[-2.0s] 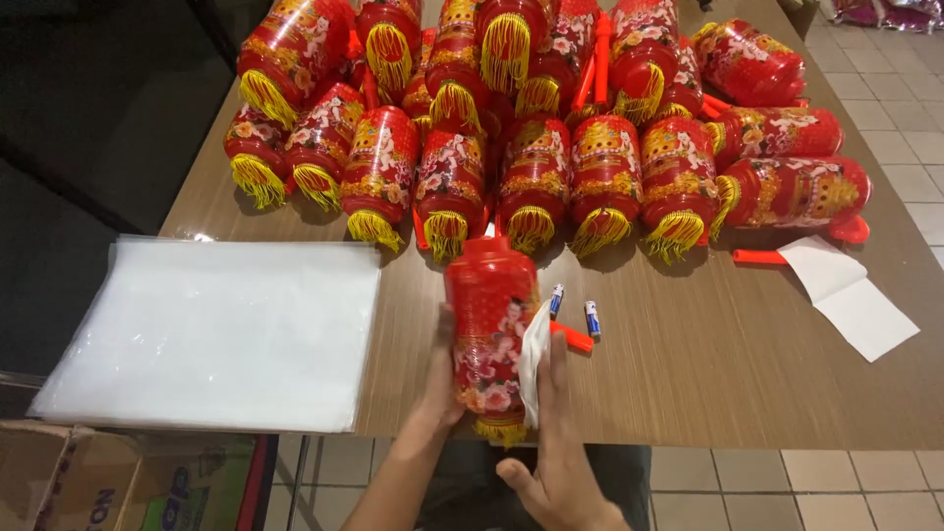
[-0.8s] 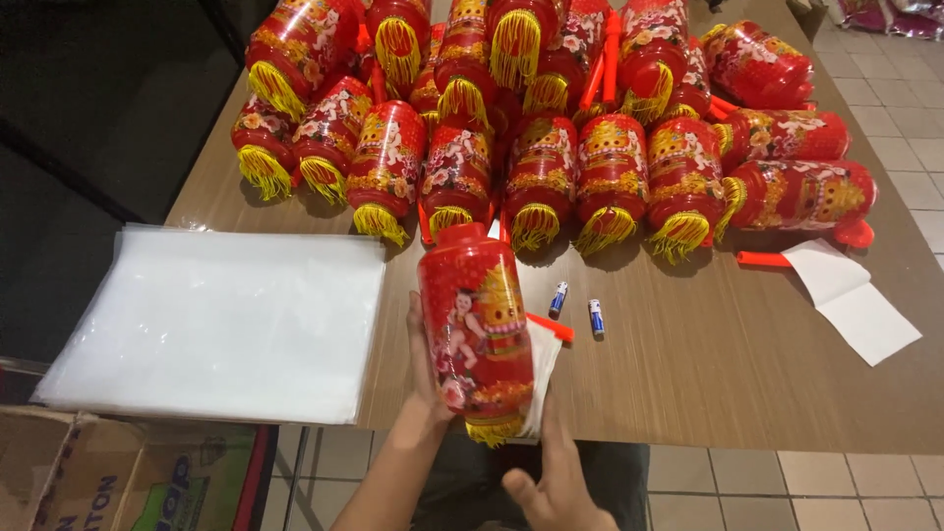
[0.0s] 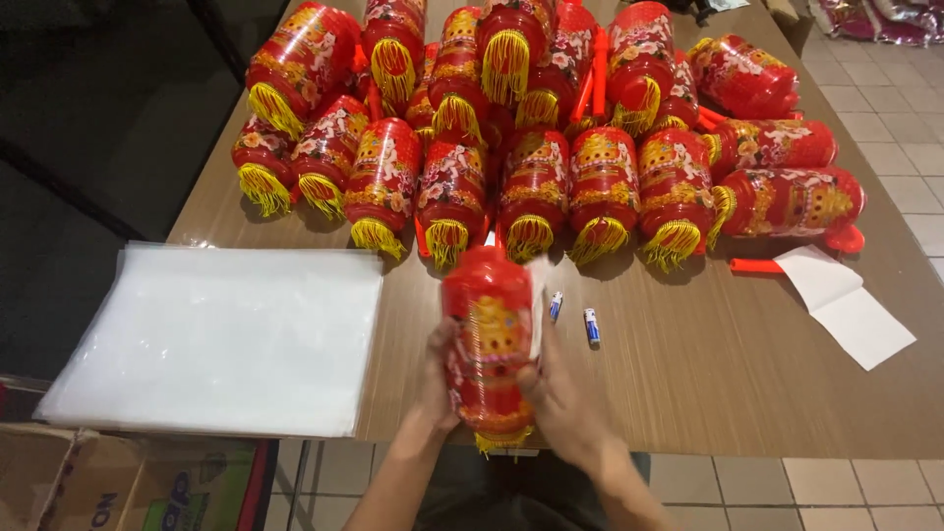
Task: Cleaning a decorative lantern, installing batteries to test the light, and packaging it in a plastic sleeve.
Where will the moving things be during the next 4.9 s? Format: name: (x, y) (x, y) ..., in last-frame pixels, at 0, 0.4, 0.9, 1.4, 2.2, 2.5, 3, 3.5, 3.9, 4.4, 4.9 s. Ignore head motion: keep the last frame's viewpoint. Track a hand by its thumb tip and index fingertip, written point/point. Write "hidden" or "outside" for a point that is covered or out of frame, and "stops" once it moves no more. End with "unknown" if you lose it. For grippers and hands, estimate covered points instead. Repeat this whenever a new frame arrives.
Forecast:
red decorative lantern with yellow tassel: (490, 344) (482, 335) (507, 337) (518, 348) (497, 336) (501, 347) (455, 301) (456, 309) (503, 340) (481, 329) (477, 399)
white wiping tissue: (537, 302) (527, 389) (549, 293) (594, 288) (538, 352) (552, 329) (519, 396) (519, 383) (552, 304) (547, 390) (557, 251)
red plastic lantern handle: (572, 343) (572, 343) (493, 259) (490, 264) (577, 360) (511, 246) (543, 331) (496, 281) (456, 237) (480, 269) (502, 298)
left hand: (449, 324)/(496, 309) (441, 318)/(489, 309) (522, 382)/(487, 293) (526, 383)/(490, 287) (489, 350)/(479, 294) (467, 356)/(495, 324) (401, 303)/(449, 280) (408, 317)/(441, 286) (467, 336)/(509, 310) (432, 301)/(479, 292) (433, 318)/(481, 307)
right hand: (528, 367)/(539, 287) (508, 478)/(539, 351) (524, 398)/(543, 285) (611, 340)/(603, 292) (514, 440)/(536, 332) (570, 399)/(551, 292) (496, 486)/(523, 394) (461, 485)/(512, 387) (549, 384)/(552, 275) (545, 412)/(534, 354) (574, 277)/(560, 230)

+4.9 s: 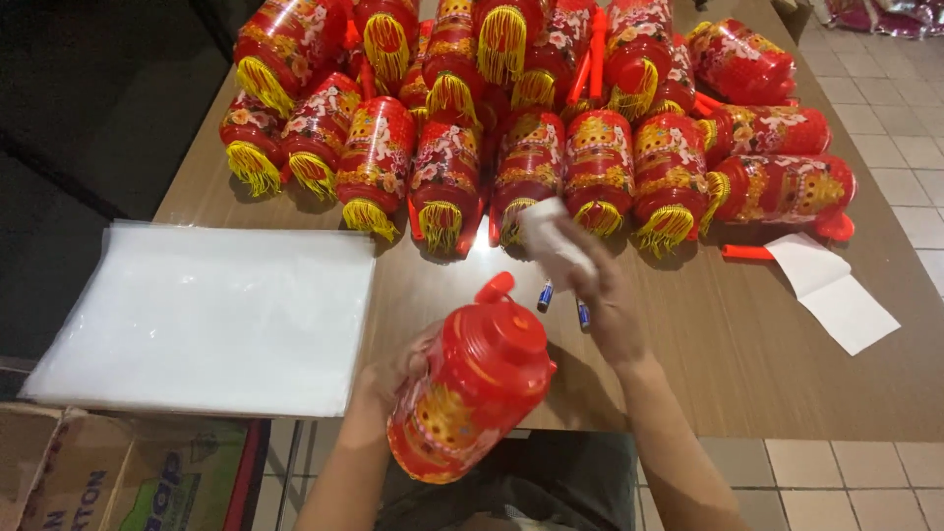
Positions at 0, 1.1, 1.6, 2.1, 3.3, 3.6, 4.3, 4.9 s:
red decorative lantern with yellow tassel: (469, 389) (485, 361) (481, 356) (473, 367) (419, 295) (409, 282) (386, 286) (386, 286)
white wiping tissue: (552, 240) (557, 247) (518, 242) (554, 275) (553, 279) (538, 289) (556, 286) (554, 293)
red plastic lantern handle: (496, 288) (553, 373) (554, 343) (558, 337) (548, 263) (518, 286) (526, 282) (535, 292)
left hand: (425, 307)/(474, 297) (404, 344)/(430, 317) (413, 366)/(429, 326) (449, 335)/(450, 283) (448, 320)/(424, 236) (434, 320)/(433, 225) (530, 285)/(528, 279) (517, 287)/(523, 283)
right hand: (569, 267)/(555, 219) (524, 270)/(539, 234) (502, 286)/(505, 266) (540, 278)/(530, 256) (561, 293)/(557, 259) (537, 278)/(523, 275) (540, 300)/(540, 279) (537, 313)/(540, 287)

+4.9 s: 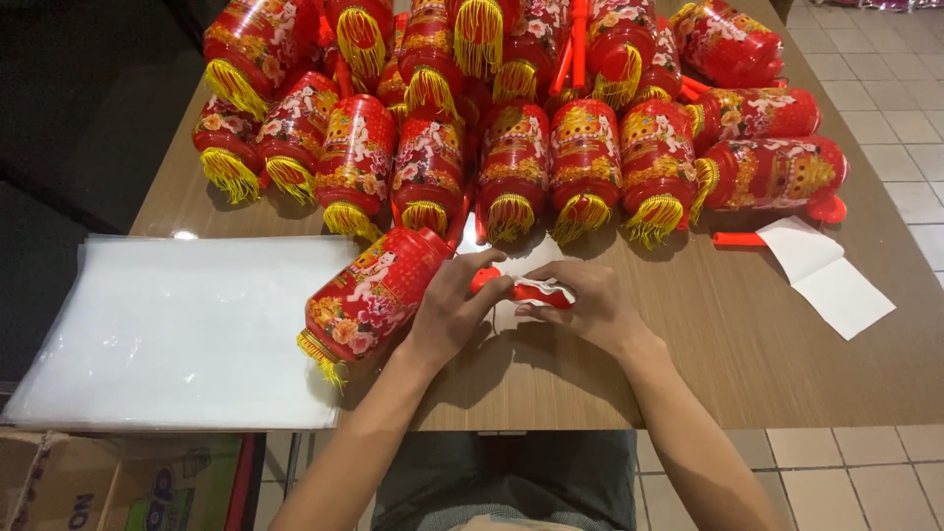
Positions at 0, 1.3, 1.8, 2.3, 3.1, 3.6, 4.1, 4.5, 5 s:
white wiping tissue: (543, 289) (575, 287) (602, 280) (611, 310) (540, 286) (593, 272) (530, 292) (555, 288) (564, 283)
red plastic lantern handle: (524, 289) (528, 280) (524, 270) (529, 290) (508, 277) (516, 262) (496, 287) (518, 284) (521, 281)
left hand: (505, 285)/(510, 281) (506, 286)/(511, 273) (487, 277)/(489, 261) (487, 275)/(493, 262) (500, 282)/(500, 271) (490, 269)/(483, 251) (507, 288)/(506, 278) (508, 287)/(509, 280) (500, 280)/(500, 273)
right hand: (527, 311)/(529, 284) (547, 291)/(542, 276) (579, 280)/(574, 269) (580, 322)/(583, 309) (537, 312)/(521, 267) (577, 269)/(571, 258) (526, 295)/(502, 273) (530, 295)/(530, 272) (544, 292)/(544, 277)

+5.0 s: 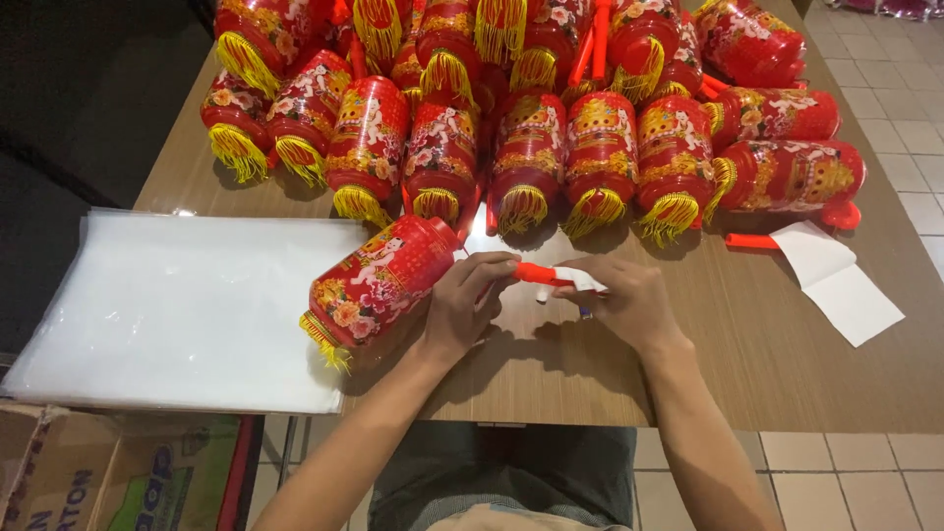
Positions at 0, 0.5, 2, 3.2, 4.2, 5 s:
white wiping tissue: (580, 279) (622, 264) (616, 261) (631, 263) (587, 265) (535, 267)
red plastic lantern handle: (537, 274) (543, 261) (549, 256) (540, 252) (535, 270) (512, 283)
left hand: (516, 273)/(517, 265) (504, 269)/(515, 248) (498, 263)/(509, 248) (495, 257)/(506, 246) (523, 278)/(521, 261) (525, 280)/(528, 270)
right hand: (558, 287)/(560, 272) (585, 267)/(598, 253) (583, 271)/(605, 253) (617, 258)/(625, 247) (574, 272)/(572, 248) (535, 285)/(532, 272)

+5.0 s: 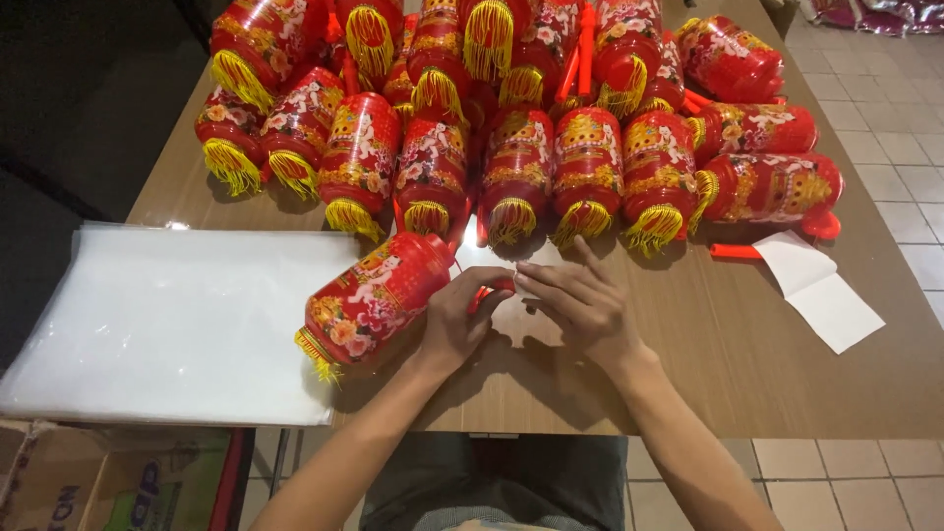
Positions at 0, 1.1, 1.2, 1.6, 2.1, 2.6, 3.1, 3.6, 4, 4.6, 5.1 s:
red decorative lantern with yellow tassel: (378, 296) (378, 296) (378, 296) (378, 296) (378, 296) (378, 296) (378, 296) (378, 296) (378, 296) (398, 326) (444, 312)
white wiping tissue: (521, 276) (537, 279) (566, 279) (562, 271) (564, 277) (591, 267) (560, 286) (554, 273) (575, 282) (593, 250) (464, 354)
red plastic lantern handle: (499, 292) (519, 281) (524, 275) (527, 280) (520, 274) (537, 277) (534, 287) (515, 278) (526, 279) stops
left hand: (512, 289)/(514, 279) (505, 284)/(513, 275) (496, 276)/(504, 267) (507, 284)/(515, 276) (496, 278)/(502, 268) (507, 281)/(515, 275) (502, 291)/(521, 277) (509, 284)/(522, 274) (513, 291)/(516, 260) (449, 309)/(398, 248) (415, 289)/(406, 246)
right hand: (520, 294)/(518, 281) (529, 295)/(523, 266) (551, 292)/(550, 266) (548, 282)/(547, 276) (552, 288)/(545, 266) (575, 268)/(573, 248) (551, 284)/(539, 300) (541, 290)/(542, 247) (558, 291)/(561, 278) (606, 253)/(584, 222) (440, 458)/(459, 331)

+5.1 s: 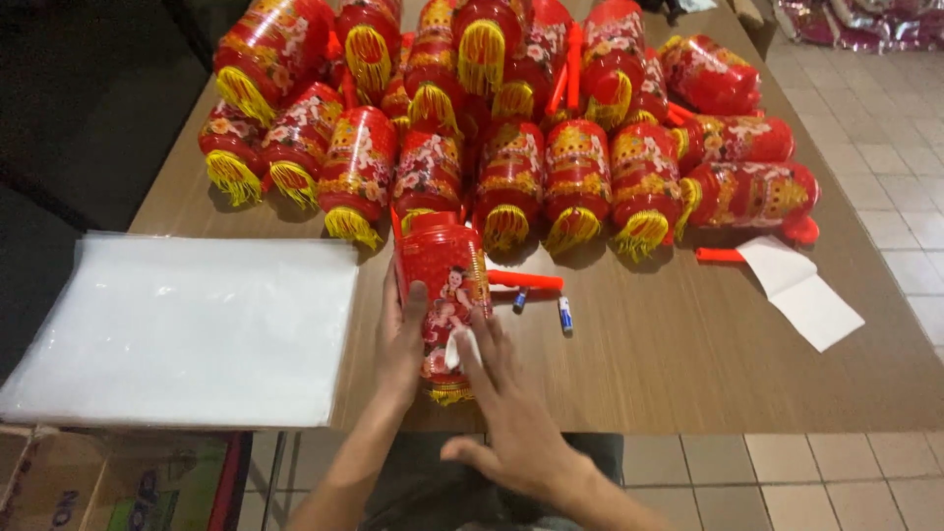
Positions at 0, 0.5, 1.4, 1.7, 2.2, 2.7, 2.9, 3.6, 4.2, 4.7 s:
red decorative lantern with yellow tassel: (444, 299) (446, 304) (483, 328) (452, 305) (479, 321) (447, 304) (472, 321) (487, 328) (418, 300) (432, 292)
white wiping tissue: (462, 348) (481, 344) (524, 252) (493, 257) (521, 245) (502, 336) (523, 259) (536, 268) (547, 282) (547, 247)
left hand: (416, 286)/(405, 250) (410, 290)/(437, 260) (441, 310)/(492, 304) (406, 286)/(451, 272) (448, 296)/(481, 283) (407, 282)/(467, 274) (432, 293)/(488, 281) (458, 305)/(487, 300) (373, 245)/(426, 249) (392, 252)/(442, 255)
right hand: (440, 446)/(457, 327) (462, 452)/(479, 327) (525, 348)/(535, 247) (510, 355)/(500, 268) (529, 360)/(532, 239) (487, 465)/(510, 335) (519, 370)/(536, 257) (537, 354)/(546, 261) (548, 296)/(546, 309) (538, 265)/(537, 224)

